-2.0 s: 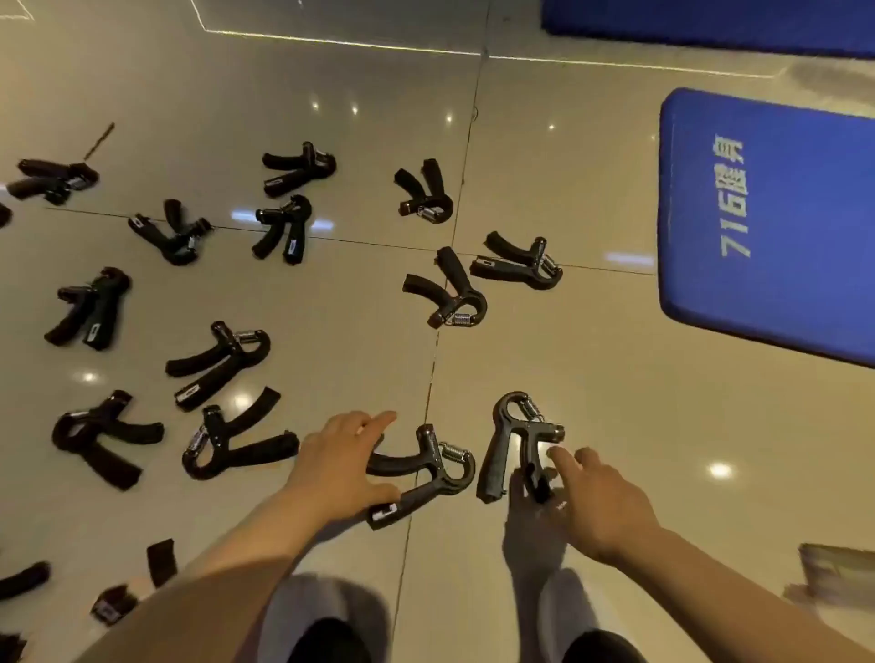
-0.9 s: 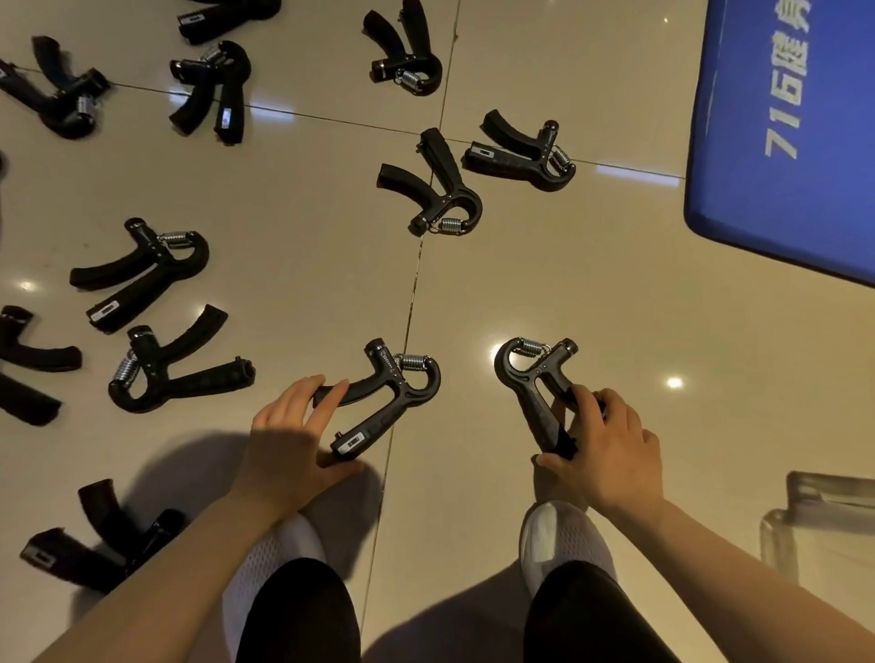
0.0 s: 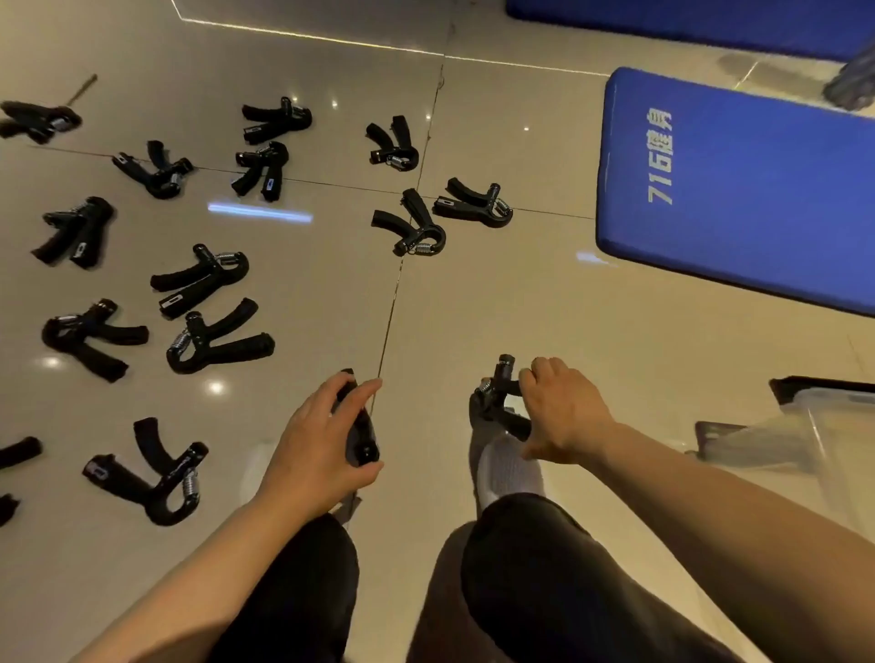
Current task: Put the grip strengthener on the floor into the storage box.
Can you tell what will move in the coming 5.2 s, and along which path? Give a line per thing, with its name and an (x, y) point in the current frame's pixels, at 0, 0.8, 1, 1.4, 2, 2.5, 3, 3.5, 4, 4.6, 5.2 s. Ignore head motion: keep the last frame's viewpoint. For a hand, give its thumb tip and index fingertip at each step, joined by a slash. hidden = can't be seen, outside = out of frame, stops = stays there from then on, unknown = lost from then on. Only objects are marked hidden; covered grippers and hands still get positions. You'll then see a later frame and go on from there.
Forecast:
black and grey grip strengthener: (502, 398) hidden outside outside (856, 655) (835, 646) (824, 644) (845, 649) outside stops
black and grey grip strengthener: (358, 424) outside outside outside outside (807, 533) (836, 559) (843, 549) outside outside (837, 513)
left hand: (385, 461)/(376, 375) outside outside outside outside/(866, 452) (846, 569)/(769, 459) outside/(770, 465) outside/(784, 461) outside/(830, 426) outside/(854, 517) outside/(850, 527)
right hand: (510, 438)/(519, 381) outside outside outside outside/(823, 597) (828, 642)/(788, 595) (808, 639)/(778, 602) (829, 640)/(813, 603) outside outside (824, 541)/(832, 470)

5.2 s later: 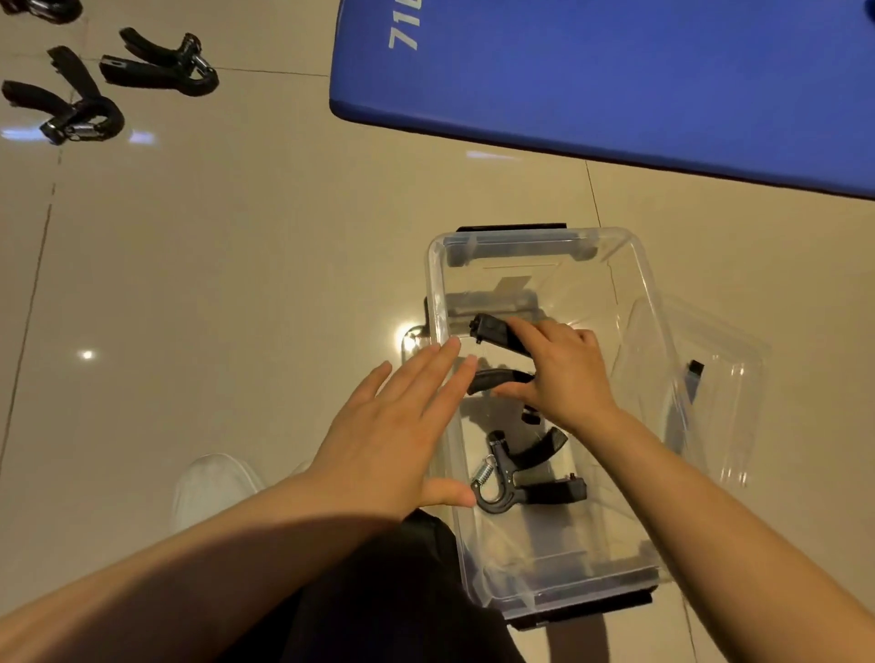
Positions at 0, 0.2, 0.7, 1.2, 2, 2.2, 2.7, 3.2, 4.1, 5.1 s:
black and grey grip strengthener: (506, 358) (484, 396) (496, 401) (498, 404) (495, 407) (494, 406) (493, 410) (492, 404) (492, 409) outside
left hand: (487, 499)/(459, 370) (481, 494)/(448, 372) (478, 487)/(447, 371) stops
right hand: (491, 387)/(507, 317) (474, 421)/(486, 357) (499, 420)/(503, 373) (499, 424)/(498, 374) (513, 417)/(491, 371) (512, 416)/(488, 370) (511, 420)/(488, 373) (502, 420)/(497, 373) (514, 416)/(488, 370) outside/(521, 651)

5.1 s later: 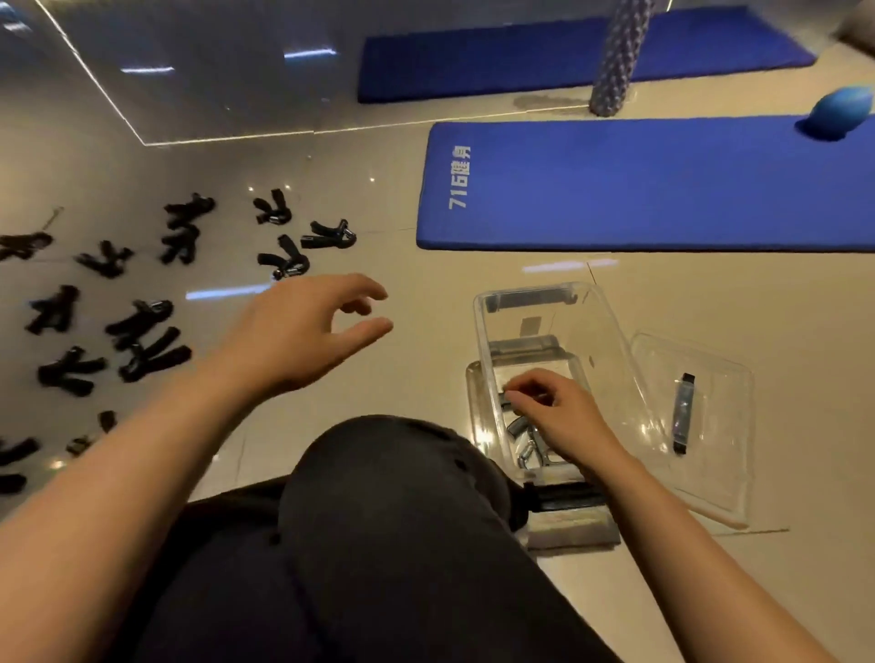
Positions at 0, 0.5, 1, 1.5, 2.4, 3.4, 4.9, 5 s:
black and grey grip strengthener: (153, 357) (153, 357) (153, 357) (153, 357) (153, 357) (156, 362) (192, 338) (197, 333)
black and grey grip strengthener: (93, 436) (93, 436) (93, 436) (93, 436) (93, 436) (117, 424) (118, 404) (111, 389)
left hand: (390, 323)/(389, 289) (156, 503)/(150, 481) outside outside (92, 391)/(97, 389) (110, 418)/(92, 425) (139, 455)/(156, 414) (131, 441)/(153, 402)
right hand: (506, 395)/(501, 391) (199, 385)/(191, 381) (137, 429)/(136, 405) outside (138, 343)/(121, 332) (178, 368)/(168, 344) (240, 336)/(187, 334) (252, 325)/(194, 323)

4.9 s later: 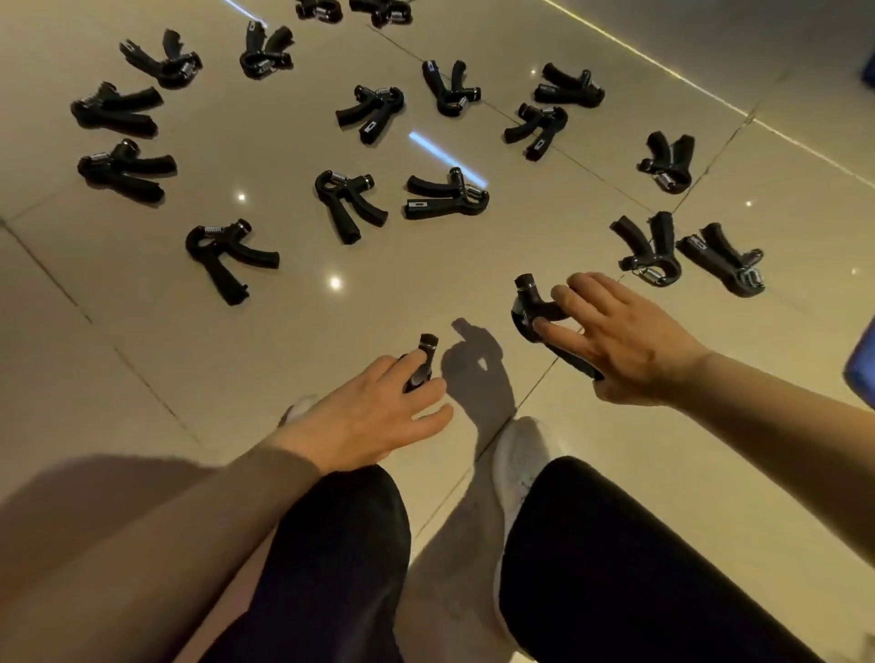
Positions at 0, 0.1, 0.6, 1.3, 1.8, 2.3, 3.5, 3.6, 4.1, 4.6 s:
black and grey grip strengthener: (547, 324) (595, 357) hidden hidden outside outside outside outside outside outside
black and grey grip strengthener: (421, 364) (461, 381) hidden hidden outside outside outside outside outside outside
left hand: (383, 424)/(440, 398) (406, 434)/(474, 416) unknown
right hand: (610, 377)/(547, 317) (675, 408)/(603, 338) unknown

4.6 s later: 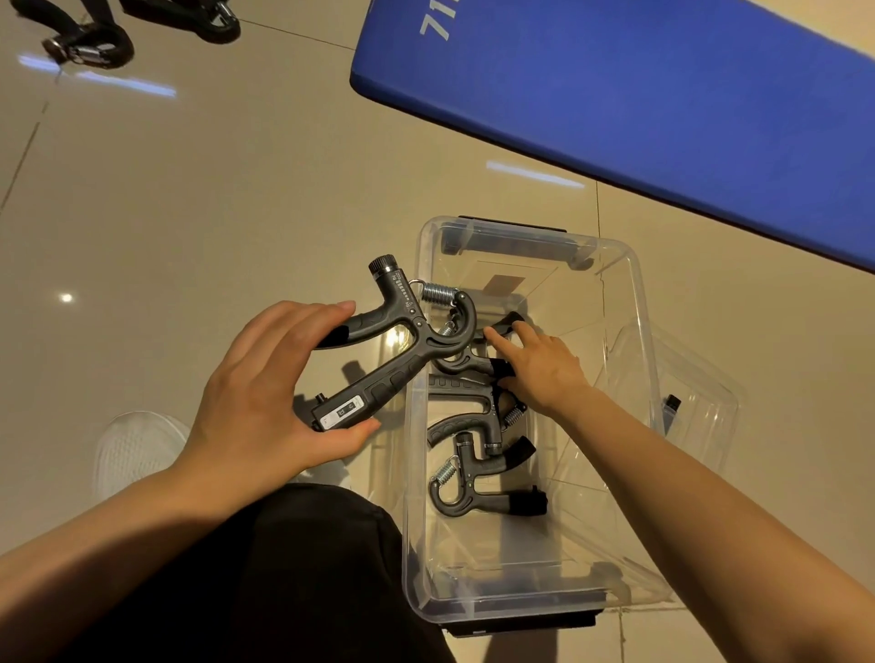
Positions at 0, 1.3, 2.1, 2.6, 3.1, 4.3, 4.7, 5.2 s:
black and grey grip strengthener: (481, 478) (481, 478) (481, 478) (481, 478) (481, 478) (474, 489) (474, 488) (484, 498)
black and grey grip strengthener: (401, 339) (415, 341) (412, 341) (414, 343) (416, 345) (414, 346) stops
left hand: (376, 419)/(349, 303) (392, 421)/(365, 298) (394, 421)/(365, 309) (396, 424)/(368, 313) (390, 422)/(369, 310) (385, 435)/(366, 320) stops
right hand: (499, 375)/(489, 322) (512, 408)/(511, 394) (520, 456)/(506, 441) (512, 456)/(506, 442) (521, 461)/(505, 434) (501, 510)/(517, 489) (503, 506)/(518, 479) (516, 487)/(529, 488)

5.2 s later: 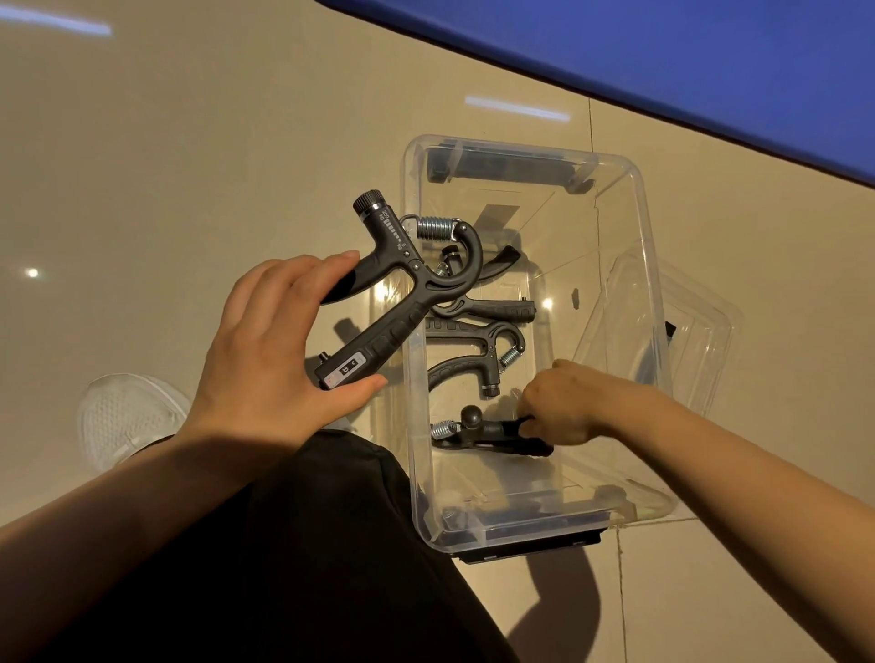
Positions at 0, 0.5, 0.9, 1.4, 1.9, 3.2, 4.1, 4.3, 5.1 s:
black and grey grip strengthener: (485, 432) (482, 417) stops
black and grey grip strengthener: (481, 288) (481, 288) (481, 288) (481, 288) (475, 284) (473, 277) (483, 266) stops
black and grey grip strengthener: (405, 284) (405, 284) (402, 285) (404, 285) (393, 288) (398, 285) (400, 287) (410, 267) (553, 263)
left hand: (383, 374)/(347, 257) (385, 375)/(349, 256) (384, 380)/(350, 255) (385, 377)/(352, 265) (383, 385)/(344, 263) (386, 375)/(348, 257) (391, 370)/(356, 256) (409, 360)/(371, 208) (464, 390)/(442, 239)
right hand: (516, 421)/(528, 422) (495, 403)/(507, 390) (495, 394)/(514, 372) (497, 392)/(515, 369) (492, 299)/(496, 293) (499, 286)/(477, 259) (501, 326)/(498, 299) (503, 332)/(501, 317) (577, 300)/(584, 264)

